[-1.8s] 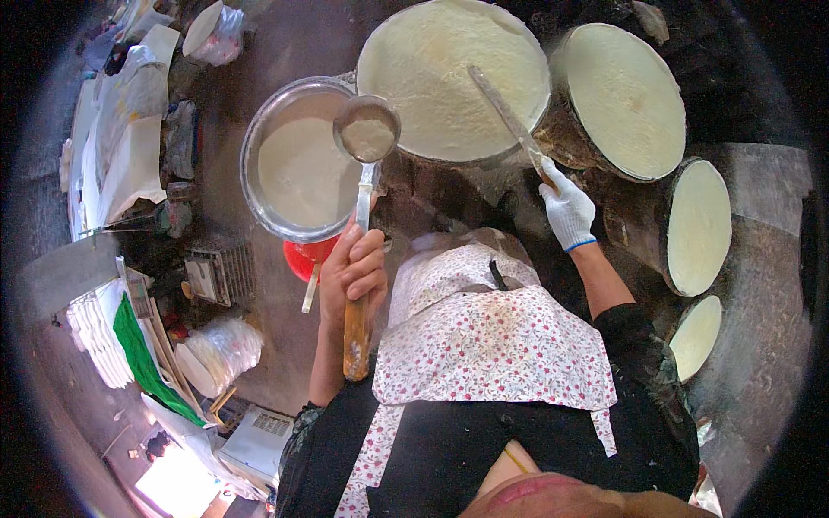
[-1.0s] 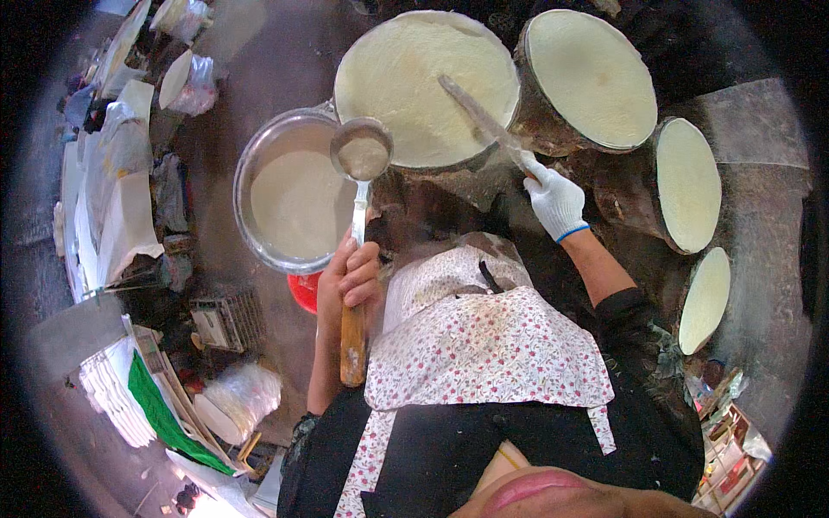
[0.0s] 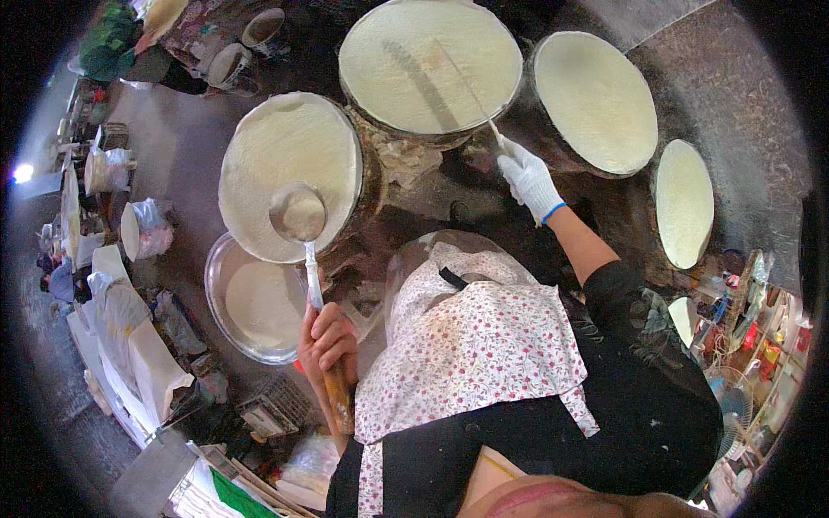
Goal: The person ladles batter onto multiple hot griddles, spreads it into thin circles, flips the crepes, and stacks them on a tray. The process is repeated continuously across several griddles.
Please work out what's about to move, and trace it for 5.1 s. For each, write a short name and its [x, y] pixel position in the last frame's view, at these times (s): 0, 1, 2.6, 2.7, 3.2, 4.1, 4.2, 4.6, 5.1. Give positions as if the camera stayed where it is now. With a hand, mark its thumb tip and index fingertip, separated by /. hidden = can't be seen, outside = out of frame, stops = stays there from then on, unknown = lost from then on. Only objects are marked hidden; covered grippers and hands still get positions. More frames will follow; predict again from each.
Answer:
metal ladle with wooden handle: [313, 282] [317, 268] [328, 324] [340, 323] [328, 321] [360, 210] [363, 208] [369, 213] [358, 202]
long flat spreading spatula: [477, 101] [529, 136] [302, 55] [288, 70] [294, 63] outside outside outside outside
large thin round crepe: [288, 172] [288, 172] [288, 172] [311, 163] [287, 164] [463, 58] [463, 57] [462, 60] [469, 36]
left hand: [306, 309]/[321, 278] [307, 291]/[322, 276] [333, 352]/[344, 359] [348, 354]/[350, 334] [334, 349]/[344, 365] [354, 248]/[366, 222] [356, 247]/[366, 229] [363, 252]/[377, 236] [349, 234]/[365, 200]
right hand: [503, 164]/[501, 145] [533, 192]/[542, 183] [324, 69]/[321, 59] [306, 81]/[306, 68] [296, 72]/[287, 64] [535, 38]/[543, 32] [533, 27]/[540, 20] outside outside

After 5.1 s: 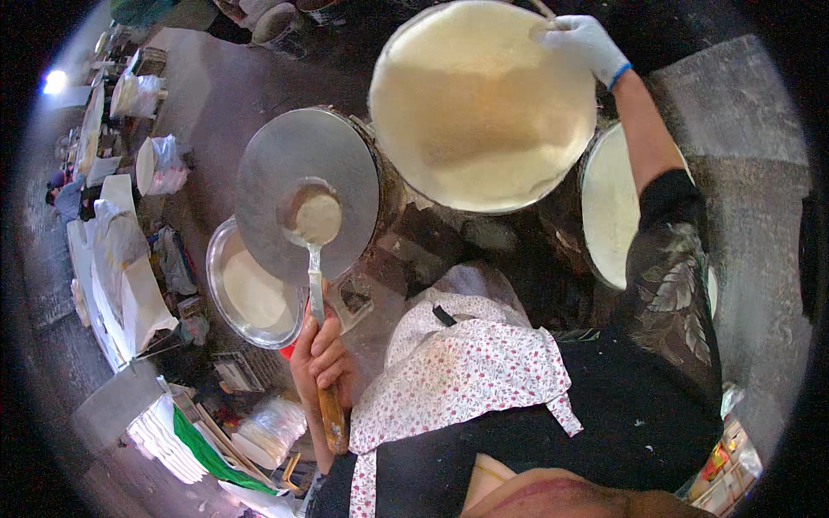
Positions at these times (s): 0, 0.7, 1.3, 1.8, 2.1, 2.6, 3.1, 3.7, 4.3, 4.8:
metal ladle with wooden handle: [316, 287] [341, 201] [455, 241] [227, 296] [247, 307] [201, 378] [259, 372] [173, 407] [177, 431] [152, 406]
long flat spreading spatula: [541, 9] [650, 462] [546, 438] [481, 317] [492, 321] [196, 316] [214, 346] [177, 395] [143, 416] [121, 323]
large thin round crepe: [482, 106] [637, 387] [525, 508] [567, 425] [567, 425] hidden hidden hidden hidden hidden
left hand: [303, 318]/[323, 287] [310, 218]/[350, 201] [408, 235]/[474, 244] [186, 324]/[234, 296] [217, 330]/[262, 303] [201, 386]/[192, 368] [256, 372]/[252, 365] [176, 411]/[178, 415] [177, 432]/[181, 439] [154, 409]/[147, 401]
right hand: [541, 37]/[538, 38] [636, 444]/[633, 441] [512, 472]/[516, 472] [480, 364]/[490, 362] [497, 370]/[525, 361] [270, 351]/[251, 316] [224, 340]/[223, 332] [194, 394]/[183, 387] [163, 406]/[148, 406] [150, 331]/[139, 316]

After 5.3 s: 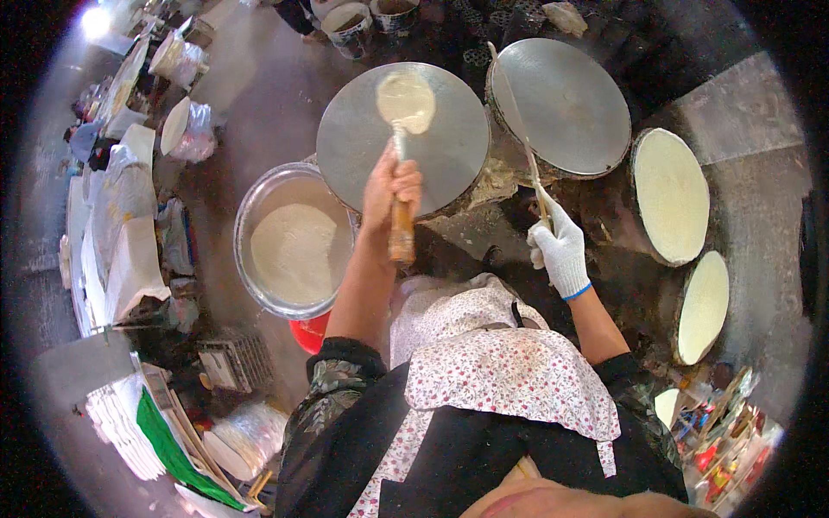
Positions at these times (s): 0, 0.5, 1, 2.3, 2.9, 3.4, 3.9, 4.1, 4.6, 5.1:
metal ladle with wooden handle: [400, 153] [424, 139] [314, 119] [315, 255] [335, 263] [375, 272] [384, 285] [387, 291] [334, 246] [381, 245]
long flat spreading spatula: [523, 136] [513, 165] [451, 133] [408, 118] [426, 126] [384, 146] [425, 144] [395, 141] [400, 165] [429, 174]
left hand: [394, 151]/[407, 135] [424, 156]/[429, 129] [327, 141]/[314, 114] [326, 284]/[334, 271] [349, 285]/[357, 272] [389, 288]/[394, 276] [409, 301]/[410, 288] [407, 307]/[408, 296] [352, 255]/[346, 245] [404, 277]/[381, 254]
right hand: [538, 233]/[537, 193] [523, 237]/[529, 209] [462, 190]/[471, 174] [440, 164]/[442, 146] [447, 157]/[446, 140] [445, 159]/[431, 147] [459, 153]/[443, 142] [449, 153]/[435, 143] [453, 162]/[437, 157] [489, 168]/[469, 159]

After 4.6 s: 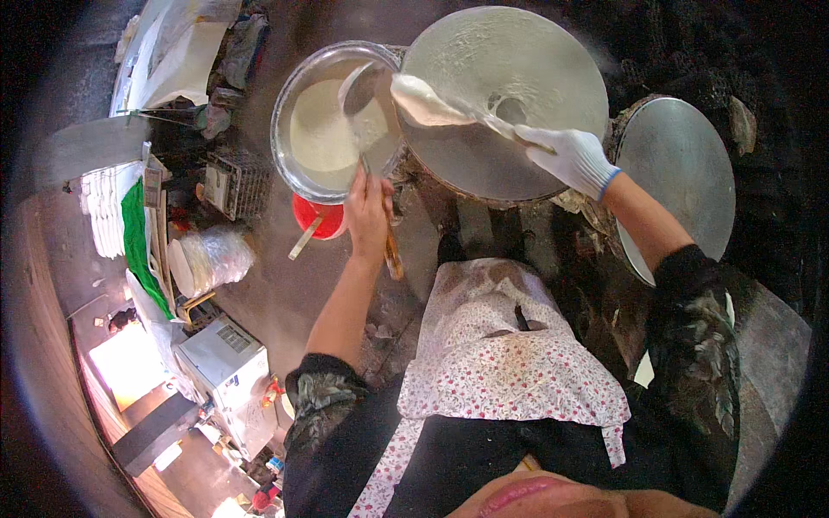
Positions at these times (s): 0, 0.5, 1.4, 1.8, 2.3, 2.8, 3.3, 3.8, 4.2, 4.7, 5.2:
metal ladle with wooden handle: [363, 155] [409, 183] [257, 198] [285, 199] [305, 192] [317, 196] [333, 194] [331, 211] [328, 215] [400, 139] [338, 193]
long flat spreading spatula: [482, 117] [505, 145] [484, 166] [491, 176] [499, 165] [435, 181] [515, 172] [529, 158] [503, 158] [542, 156] [541, 161]
left hand: [374, 176]/[377, 160] [410, 228]/[402, 194] [265, 220]/[257, 185] [293, 226]/[288, 191] [309, 224]/[309, 187] [320, 231]/[317, 192] [333, 233]/[333, 195] [331, 246]/[330, 213] [327, 251]/[329, 219] [400, 142]/[413, 122] [327, 201]/[353, 189]
right hand: [537, 153]/[525, 135] [567, 185]/[555, 161] [461, 208]/[481, 177] [468, 213]/[485, 188] [480, 224]/[498, 201] [451, 236]/[460, 208] [490, 229]/[513, 213] [516, 184]/[531, 168] [495, 216]/[511, 201] [519, 223]/[536, 207] [511, 233]/[526, 216]

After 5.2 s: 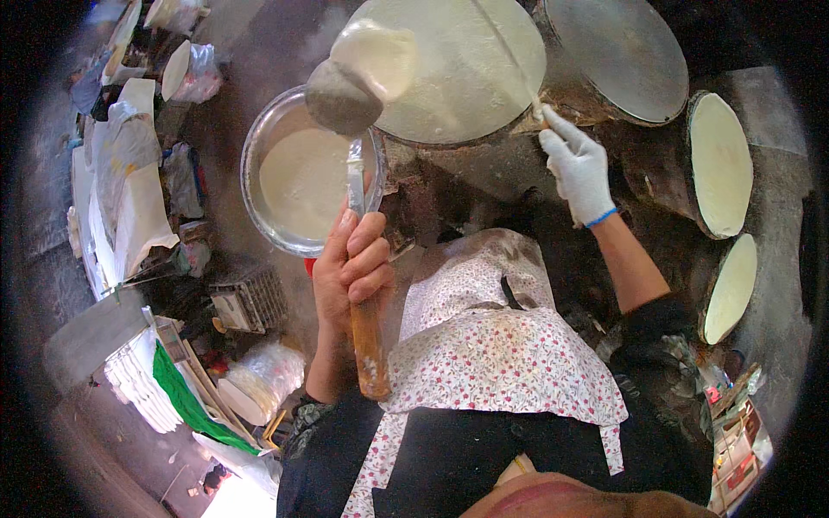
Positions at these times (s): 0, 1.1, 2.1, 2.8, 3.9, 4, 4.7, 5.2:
metal ladle with wooden handle: [355, 181] [348, 169] [564, 83] [491, 20] [477, 126] [478, 126] [493, 143] [507, 164]
long flat spreading spatula: [513, 65] [504, 119] [622, 137] [609, 115] [638, 132] [635, 133] [626, 103] [572, 90]
left hand: [347, 198]/[368, 167] [331, 179]/[357, 155] [563, 78]/[570, 79] [500, 24]/[500, 9] [472, 165]/[472, 131] [470, 164]/[469, 130] [489, 190]/[485, 154] [510, 211]/[501, 176]
right hand: [535, 142]/[535, 123] [516, 179]/[518, 150] [597, 204]/[606, 182] [582, 170]/[598, 158] [602, 155]/[610, 142] [601, 154]/[610, 140] [605, 143]/[609, 127] [594, 147]/[590, 125]

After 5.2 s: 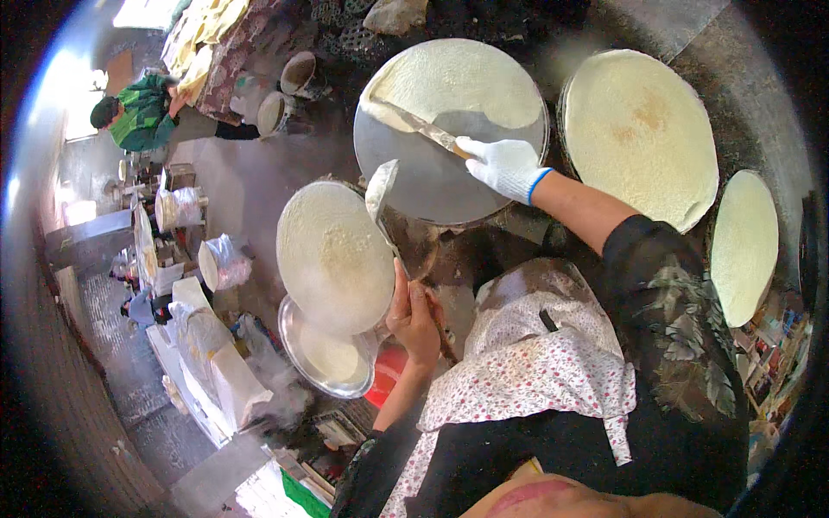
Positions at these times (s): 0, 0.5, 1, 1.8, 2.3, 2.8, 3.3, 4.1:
metal ladle with wooden handle: [392, 249] [414, 258] [414, 256] [345, 216] [401, 229] [304, 235] [377, 246] [451, 237]
long flat spreading spatula: [422, 128] [455, 103] [411, 125] [411, 152] [457, 156] [457, 120] [521, 102] [547, 110]
left hand: [417, 285]/[395, 260] [437, 288]/[414, 263] [437, 292]/[416, 269] [369, 237]/[352, 222] [421, 259]/[404, 240] [354, 252]/[334, 222] [399, 259]/[408, 239] [464, 263]/[477, 253]
right hand: [482, 159]/[471, 138] [495, 127]/[487, 108] [480, 144]/[467, 129] [476, 151]/[461, 141] [533, 163]/[513, 147] [495, 172]/[485, 136] [521, 159]/[523, 125] [560, 166]/[557, 142]

